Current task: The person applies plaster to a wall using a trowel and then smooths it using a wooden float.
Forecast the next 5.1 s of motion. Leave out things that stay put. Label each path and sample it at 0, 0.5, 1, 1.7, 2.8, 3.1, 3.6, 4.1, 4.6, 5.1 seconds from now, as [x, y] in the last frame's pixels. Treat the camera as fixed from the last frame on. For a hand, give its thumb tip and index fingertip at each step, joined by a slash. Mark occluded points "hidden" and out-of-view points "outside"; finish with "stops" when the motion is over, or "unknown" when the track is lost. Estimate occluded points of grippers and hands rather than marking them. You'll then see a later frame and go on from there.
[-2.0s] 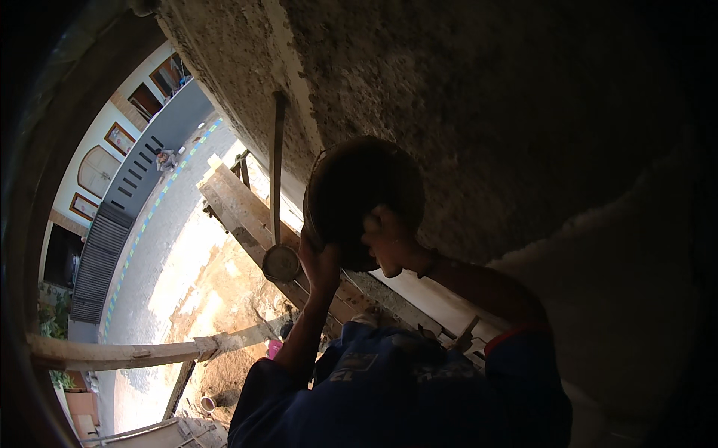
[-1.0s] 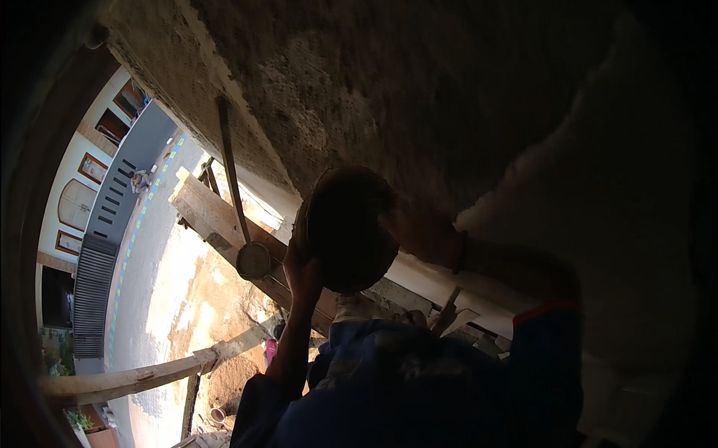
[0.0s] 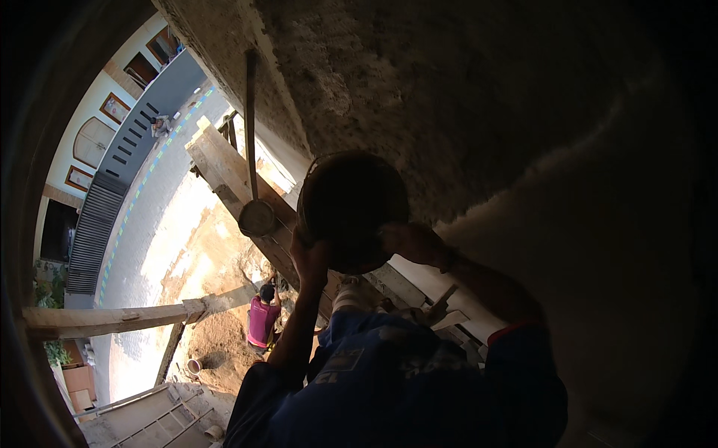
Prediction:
round mortar bucket with wire handle: [353, 212] [309, 217] [327, 199] [321, 156] [329, 157] [320, 166] [319, 169] [297, 152] [302, 165] [267, 187]
metal plastering trowel: hidden [380, 211] [398, 177] hidden hidden hidden hidden hidden hidden [255, 175]
left hand: [324, 240]/[311, 219] [285, 251]/[274, 233] [297, 236]/[287, 216] [288, 200]/[274, 179] [287, 190]/[278, 159] [291, 195]/[280, 173] [291, 209]/[274, 179] [281, 188]/[259, 158] [275, 195]/[261, 172] [246, 220]/[232, 203]
right hand: [387, 247]/[383, 234] [427, 212]/[421, 196] [456, 199]/[445, 193] [324, 200]/[321, 184] [392, 185]/[382, 169] [375, 207]/[373, 193] [367, 202]/[366, 188] [365, 176]/[359, 162] [331, 215]/[329, 202] [374, 184]/[347, 130]

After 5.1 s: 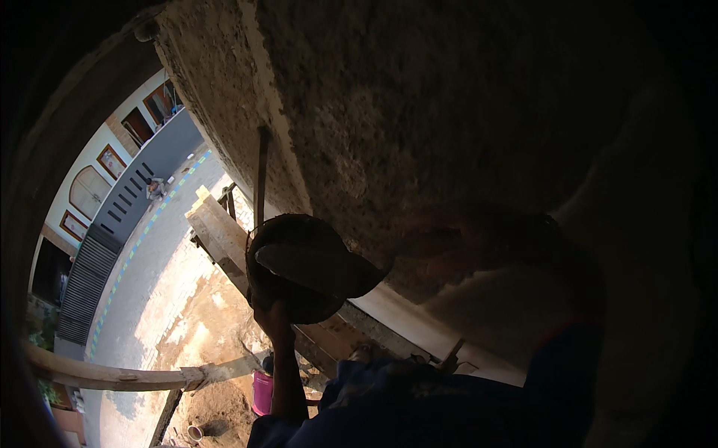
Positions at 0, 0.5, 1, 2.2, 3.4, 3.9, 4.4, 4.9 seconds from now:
round mortar bucket with wire handle: [297, 269] [309, 269] [322, 255] [290, 269] [296, 336] [271, 354] [270, 308] [289, 298]
metal plastering trowel: [331, 269] [351, 235] [363, 215] hidden [434, 340] [454, 395] [405, 411] [405, 411]
left hand: [279, 300]/[263, 284] [290, 306]/[278, 288] [305, 286]/[287, 263] [266, 307]/[258, 295] [302, 359]/[295, 358] [265, 372]/[260, 365] [261, 330]/[259, 322] [276, 318]/[277, 310]
right hand: [432, 272]/[405, 231] [518, 170]/[512, 149] [407, 246]/[404, 233] [443, 193]/[433, 166] [448, 356]/[449, 354] [454, 406]/[454, 409] [405, 426]/[400, 429] [403, 422]/[402, 426]

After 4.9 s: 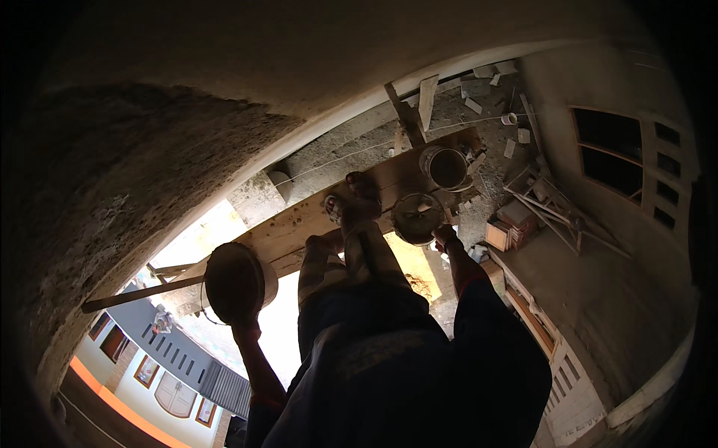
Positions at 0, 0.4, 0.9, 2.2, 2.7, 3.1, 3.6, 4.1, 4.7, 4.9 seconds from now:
round mortar bucket with wire handle: [239, 283] [267, 296] [285, 286] [286, 241] [277, 247] [268, 258] stops
long wooden screed board: [146, 292] [146, 292] [146, 292] [141, 285] [157, 321] [221, 235] [300, 180] [288, 156] [261, 157] [251, 162]
left hand: [254, 314]/[247, 307] [295, 321]/[288, 321] [304, 297]/[303, 300] [299, 246]/[304, 247] [289, 256]/[299, 258] [238, 238]/[234, 219] [263, 209]/[272, 199] [254, 179]/[264, 174] [233, 181]/[241, 177] [220, 190]/[230, 183]
right hand: [432, 232]/[436, 235] [434, 203]/[433, 198] [402, 177]/[405, 176] [131, 295]/[125, 283] [146, 317]/[126, 307] [180, 286]/[151, 250] [366, 135]/[363, 131] [340, 120]/[339, 121] [321, 118]/[316, 119] [307, 125]/[306, 121]

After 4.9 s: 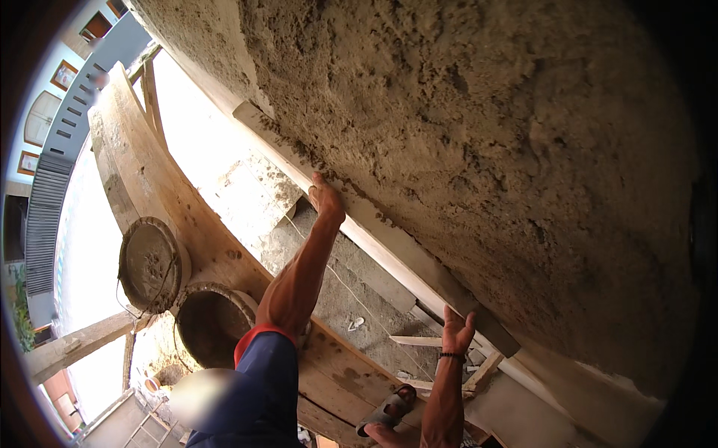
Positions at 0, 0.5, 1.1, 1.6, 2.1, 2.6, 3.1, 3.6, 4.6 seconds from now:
long wooden screed board: [381, 227] [411, 242] [485, 271] [517, 405] [527, 402] [490, 411] [493, 413] [388, 303] [398, 245]
left hand: [313, 174]/[323, 186] [330, 172]/[344, 188] [469, 207]/[433, 214] outside/[423, 426] [236, 383]/[259, 360] [235, 395]/[264, 375] [369, 402]/[382, 388] [336, 260]/[334, 267] [321, 160]/[328, 167]
right hand: [475, 315]/[469, 302] [515, 338]/[508, 324] [587, 391]/[581, 376] unknown

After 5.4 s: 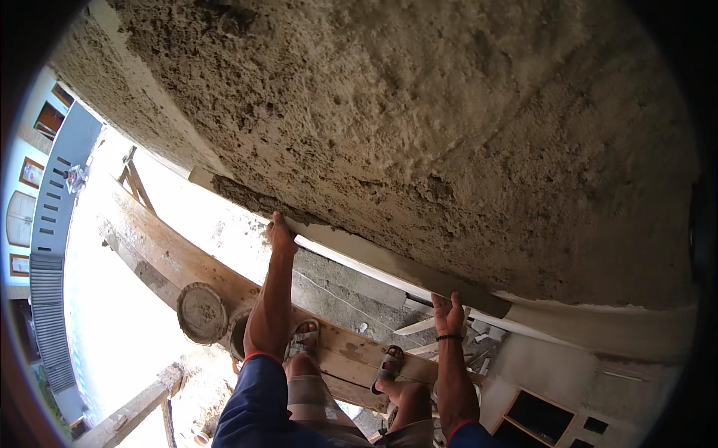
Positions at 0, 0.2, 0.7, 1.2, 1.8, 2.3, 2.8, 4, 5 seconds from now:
long wooden screed board: [353, 246] [355, 243] [383, 242] [440, 275] [447, 343] [315, 369] [418, 375] [348, 253] [403, 240]
left hand: [276, 210]/[283, 213] [276, 207]/[280, 211] [300, 199]/[292, 214] [349, 244]/[342, 247] [338, 344]/[353, 331] [278, 370]/[283, 343] [298, 337]/[306, 324] [272, 214]/[270, 206] [249, 164]/[259, 166]
right hand: [456, 293]/[453, 283] [461, 293]/[456, 284] [505, 304]/[497, 296] [575, 330]/[567, 317] [617, 341]/[617, 321] outside outside [433, 291]/[426, 285] [522, 297]/[513, 285]

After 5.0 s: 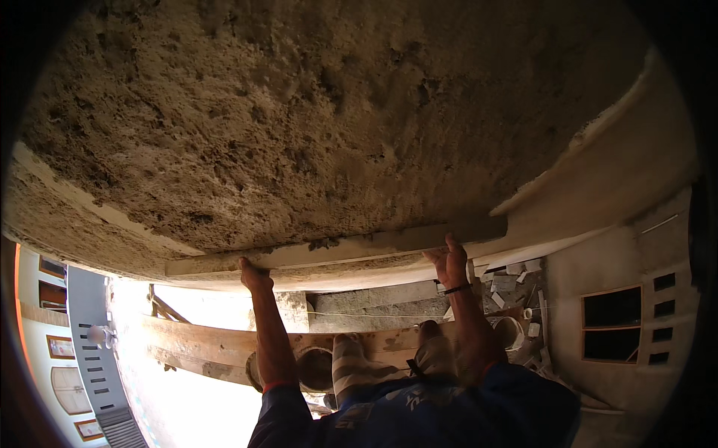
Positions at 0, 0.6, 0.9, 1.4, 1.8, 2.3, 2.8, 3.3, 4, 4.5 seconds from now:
long wooden screed board: [342, 250] [337, 237] [321, 242] [338, 229] [351, 222] [372, 200] [438, 255] [425, 305] [339, 341] [330, 346]
left hand: [239, 258]/[246, 255] [230, 245]/[240, 240] [210, 249]/[220, 243] [212, 237]/[219, 232] [214, 233]/[222, 227] [208, 213]/[221, 203] [270, 282]/[278, 264] [335, 341]/[339, 329] [327, 381]/[317, 366] [319, 381]/[314, 364]
right hand: [449, 235]/[442, 230] [494, 215]/[483, 211] [458, 223]/[451, 218] [492, 207]/[484, 205] [514, 201]/[504, 199] [546, 194]/[534, 189] [586, 223]/[573, 209] [589, 217]/[571, 208] [354, 364]/[337, 339] [331, 387]/[315, 362]

